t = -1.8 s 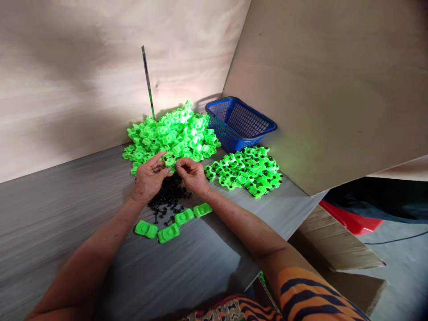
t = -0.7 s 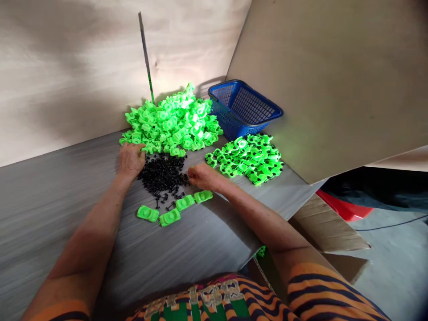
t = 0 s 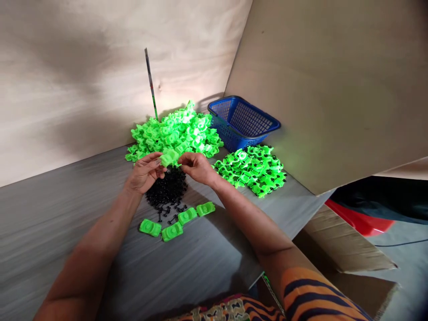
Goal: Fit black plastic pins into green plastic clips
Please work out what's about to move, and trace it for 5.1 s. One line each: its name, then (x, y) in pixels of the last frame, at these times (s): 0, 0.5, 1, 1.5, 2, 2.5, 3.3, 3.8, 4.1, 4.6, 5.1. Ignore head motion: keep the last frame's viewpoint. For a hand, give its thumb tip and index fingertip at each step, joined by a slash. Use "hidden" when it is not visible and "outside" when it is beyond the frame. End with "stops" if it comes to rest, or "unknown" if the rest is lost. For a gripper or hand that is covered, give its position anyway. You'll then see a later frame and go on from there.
green plastic clip: (169, 158) (171, 165) (173, 164) (173, 167) (174, 168) (174, 169) (173, 167) (157, 161) (158, 161) (164, 162) (165, 162)
left hand: (163, 162)/(161, 155) (178, 166)/(169, 164) (177, 169)/(171, 156) (178, 170)/(174, 160) (177, 171)/(178, 161) (176, 164)/(177, 162) (173, 162)/(174, 158) (158, 152)/(157, 155) (161, 162)/(158, 155) (165, 164)/(161, 152) (165, 164)/(159, 150)
right hand: (181, 169)/(178, 167) (179, 170)/(178, 168) (181, 167)/(179, 167) (179, 166)/(175, 171) (180, 165)/(176, 171) (180, 165)/(177, 170) (177, 163)/(179, 168) (186, 174)/(187, 176) (190, 182)/(187, 187) (185, 185)/(181, 188) (185, 185)/(181, 188)

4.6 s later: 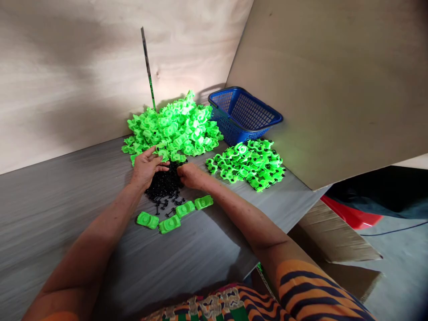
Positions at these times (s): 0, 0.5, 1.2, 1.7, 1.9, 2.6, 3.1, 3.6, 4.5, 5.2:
green plastic clip: (163, 154) (163, 154) (170, 155) (173, 156) (173, 155) (173, 154) (173, 155) (195, 161) hidden hidden
left hand: (164, 156)/(159, 144) (163, 156)/(157, 142) (169, 157)/(168, 147) (171, 162)/(172, 148) (175, 162)/(172, 148) (178, 161)/(173, 145) (178, 162)/(173, 147) (162, 152)/(158, 143) (136, 160)/(135, 154) (141, 149)/(138, 149)
right hand: (184, 178)/(180, 181) (183, 178)/(179, 181) (180, 162)/(181, 166) (181, 162)/(178, 166) (181, 162)/(178, 165) (181, 161)/(179, 165) (181, 161)/(179, 167) (203, 164)/(199, 168) (192, 184)/(187, 189) (191, 185)/(181, 185)

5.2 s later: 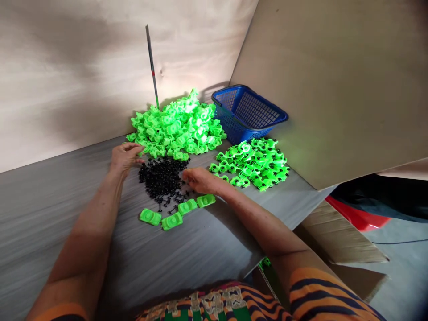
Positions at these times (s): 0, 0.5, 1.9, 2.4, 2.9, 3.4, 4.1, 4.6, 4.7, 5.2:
green plastic clip: (138, 150) (156, 152) (177, 157) (178, 159) (178, 159) (160, 151) (174, 154) (179, 155) (179, 154) (178, 151)
left hand: (146, 147)/(142, 147) (156, 148)/(153, 143) (182, 162)/(178, 151) (180, 156)/(178, 152) (179, 155)/(177, 151) (160, 148)/(154, 146) (172, 152)/(167, 148) (178, 156)/(175, 150) (179, 156)/(176, 150) (182, 160)/(178, 145)
right hand: (194, 184)/(185, 184) (187, 182)/(183, 184) (179, 159)/(182, 164) (181, 156)/(183, 163) (180, 156)/(182, 162) (194, 188)/(193, 189) (185, 166)/(183, 168) (185, 161)/(182, 164) stops

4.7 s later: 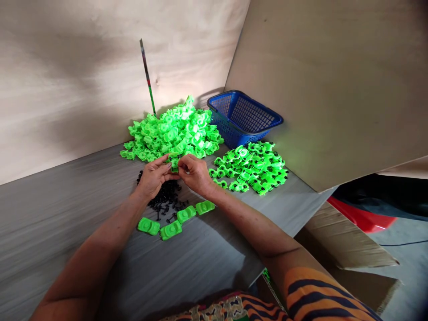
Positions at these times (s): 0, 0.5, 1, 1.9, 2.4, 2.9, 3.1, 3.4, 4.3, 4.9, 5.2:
green plastic clip: (175, 161) (173, 159) (172, 157) (171, 156) (172, 157) (244, 157) hidden hidden hidden hidden hidden
green plastic clip: (127, 154) (127, 154) (127, 154) (127, 154) (127, 154) (130, 153) (128, 158) (124, 160) (142, 163) (164, 168) (167, 170)
left hand: (175, 164)/(173, 157) (178, 167)/(174, 151) (178, 165)/(173, 150) (178, 164)/(170, 147) (180, 163)/(170, 146) (135, 161)/(138, 152) (133, 162)/(133, 153) (125, 161)/(124, 156) unknown
right hand: (182, 168)/(178, 171) (181, 166)/(179, 168) (180, 165)/(180, 164) (180, 163)/(179, 166) (180, 165)/(179, 165) (251, 171)/(244, 174) (248, 165)/(241, 169) (192, 175)/(190, 178) (180, 172)/(183, 173) (182, 168)/(182, 167) (180, 171)/(179, 173)

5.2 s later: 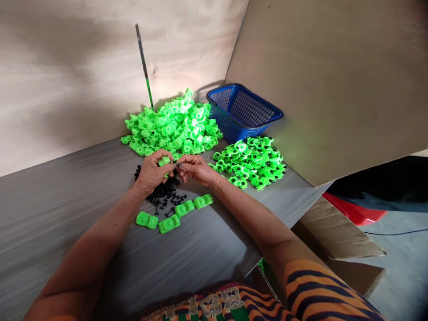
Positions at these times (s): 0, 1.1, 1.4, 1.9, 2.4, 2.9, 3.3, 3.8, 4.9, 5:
green plastic clip: (165, 163) (162, 157) (169, 158) (174, 161) (175, 162) (175, 162) (176, 162) (178, 162) (168, 158) (168, 158)
left hand: (178, 166)/(172, 161) (171, 157)/(165, 145) (172, 156)/(169, 149) (177, 167)/(178, 152) (178, 162)/(179, 154) (178, 160)/(180, 154) (178, 161)/(180, 154) (181, 162)/(181, 154) (167, 156)/(166, 151) (167, 155)/(164, 152)
right hand: (178, 165)/(177, 167) (187, 151)/(189, 155) (177, 159)/(179, 160) (178, 163)/(174, 162) (180, 163)/(177, 164) (179, 162)/(179, 165) (181, 163)/(182, 170) (182, 163)/(183, 170) (213, 189)/(210, 195) (211, 190)/(208, 194)

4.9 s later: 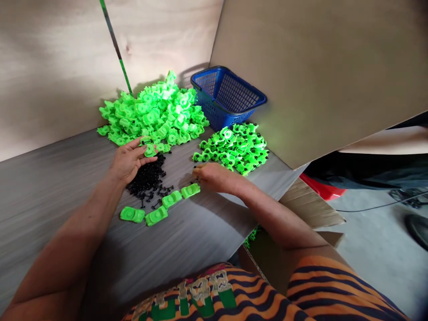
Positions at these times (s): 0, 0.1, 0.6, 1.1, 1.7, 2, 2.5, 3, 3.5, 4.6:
green plastic clip: (150, 148) (150, 148) (154, 148) (164, 151) (162, 149) (162, 148) (162, 147) (163, 148) (164, 148) hidden
left hand: (150, 146)/(148, 141) (149, 145)/(146, 142) (153, 146)/(153, 142) (163, 152)/(167, 143) (169, 159)/(168, 142) (169, 158)/(167, 141) (169, 156)/(166, 137) (171, 157)/(166, 138) (171, 153)/(163, 133) (150, 153)/(153, 147)
right hand: (200, 178)/(197, 183) (199, 179)/(196, 183) (177, 158)/(172, 161) (169, 158)/(166, 164) (171, 158)/(168, 161) (168, 157)/(171, 160) (168, 156)/(171, 162) (169, 156)/(173, 162) (172, 154)/(174, 159) (187, 167)/(190, 169)

